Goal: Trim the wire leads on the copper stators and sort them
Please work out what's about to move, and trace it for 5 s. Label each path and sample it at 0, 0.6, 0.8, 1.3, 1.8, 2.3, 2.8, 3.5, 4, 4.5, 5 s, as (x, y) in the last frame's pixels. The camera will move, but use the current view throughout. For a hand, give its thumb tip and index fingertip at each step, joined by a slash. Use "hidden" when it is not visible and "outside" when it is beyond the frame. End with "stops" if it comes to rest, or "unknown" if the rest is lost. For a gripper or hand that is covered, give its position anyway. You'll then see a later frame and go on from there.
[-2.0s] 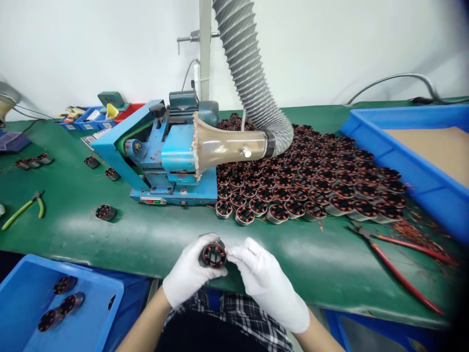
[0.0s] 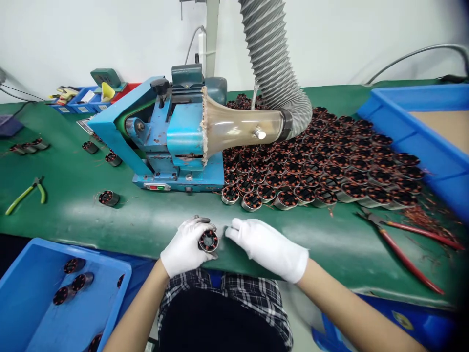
left hand: (214, 258)/(214, 231) (211, 259)/(194, 221) (212, 250)/(204, 213) (215, 256)/(209, 219) (218, 254)/(214, 230) (220, 257)/(212, 243) (218, 255)/(210, 233) (217, 256)/(211, 220) (217, 261)/(211, 218) (216, 261)/(213, 227) (223, 270)/(221, 239)
right hand: (247, 234)/(238, 241) (211, 244)/(213, 231) (213, 247)/(213, 233) (252, 217)/(245, 205) (246, 197)/(239, 199) (224, 235)/(223, 228) (231, 237)/(231, 245) (204, 217)/(201, 219) (230, 241)/(218, 239) (242, 222)/(236, 221) (232, 247)/(221, 249)

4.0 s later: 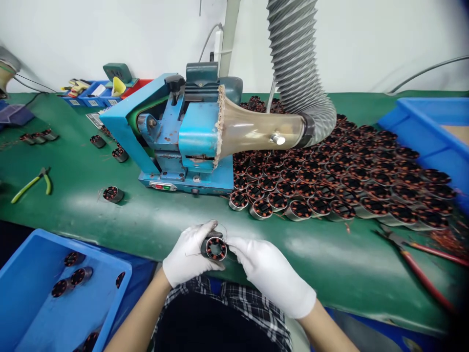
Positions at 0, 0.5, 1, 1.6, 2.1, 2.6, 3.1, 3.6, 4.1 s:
copper-wound stator: (215, 248) (214, 250) (217, 256) (233, 267) (234, 275) (226, 271) (234, 275) (222, 264) (217, 250)
left hand: (221, 269)/(218, 223) (220, 269)/(219, 233) (229, 281)/(227, 247) (221, 264)/(238, 244) (227, 274)/(239, 252) (247, 302)/(238, 256) (228, 272)/(240, 251) (219, 259)/(229, 247) (223, 265)/(225, 239)
right hand: (238, 250)/(224, 246) (251, 230)/(244, 228) (240, 257)/(228, 258) (262, 258)/(252, 269) (263, 261)/(260, 277) (280, 286)/(251, 262) (258, 266)/(261, 286) (235, 257)/(242, 273) (264, 252)/(259, 261)

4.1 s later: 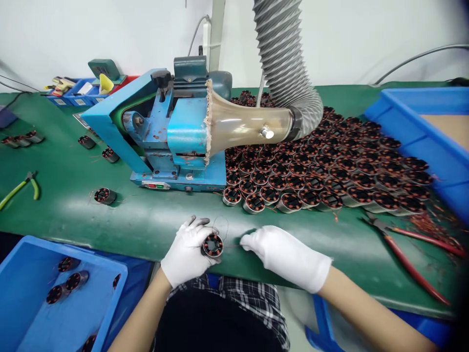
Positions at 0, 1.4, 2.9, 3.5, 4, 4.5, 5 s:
copper-wound stator: (212, 245) (208, 243) hidden (220, 266) (210, 248) (207, 247) (212, 247)
right hand: (257, 245)/(253, 254) (240, 236)/(236, 240) (247, 259)/(262, 280) (243, 250)/(246, 269) (227, 247)/(233, 260) (246, 235)/(236, 225) (227, 249)/(218, 234)

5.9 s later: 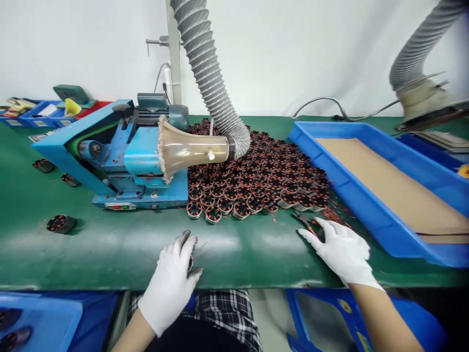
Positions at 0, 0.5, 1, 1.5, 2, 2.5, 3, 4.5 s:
copper-wound stator: (188, 262) (191, 266) (193, 259) (195, 259) (196, 263) (193, 253) (177, 252) (188, 261)
red-handled cutting pliers: (314, 230) (368, 225) (323, 237) (224, 296) (219, 294) (222, 293) (217, 292) (217, 289)
left hand: (195, 266)/(196, 238) (198, 262)/(197, 240) (193, 262)/(199, 246) (200, 266)/(201, 262) (202, 269)/(202, 266) (196, 261)/(197, 248) (170, 293)/(183, 269) (187, 259)/(190, 260)
right hand: (305, 229)/(315, 221) (357, 221)/(359, 223) (303, 235)/(298, 235) (217, 309)/(212, 302) (213, 302)/(209, 302) (215, 294)/(212, 302) (212, 302)/(203, 299) (212, 292)/(202, 293)

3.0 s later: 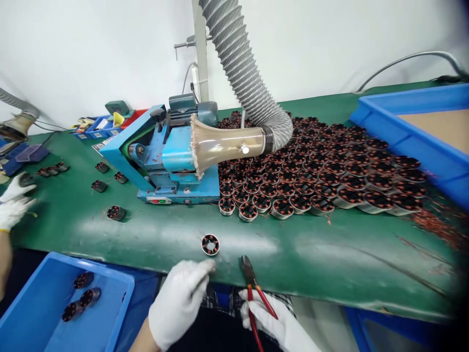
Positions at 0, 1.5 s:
copper-wound stator: (210, 245) (221, 256)
left hand: (205, 283)/(217, 262) (220, 254)/(224, 255)
right hand: (249, 301)/(239, 297) (249, 290)/(238, 289)

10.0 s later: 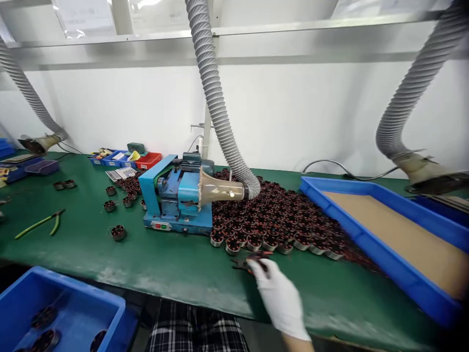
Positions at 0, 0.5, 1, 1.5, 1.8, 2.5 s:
copper-wound stator: (118, 233) (118, 233) (172, 249) (202, 266) (201, 264) (202, 276)

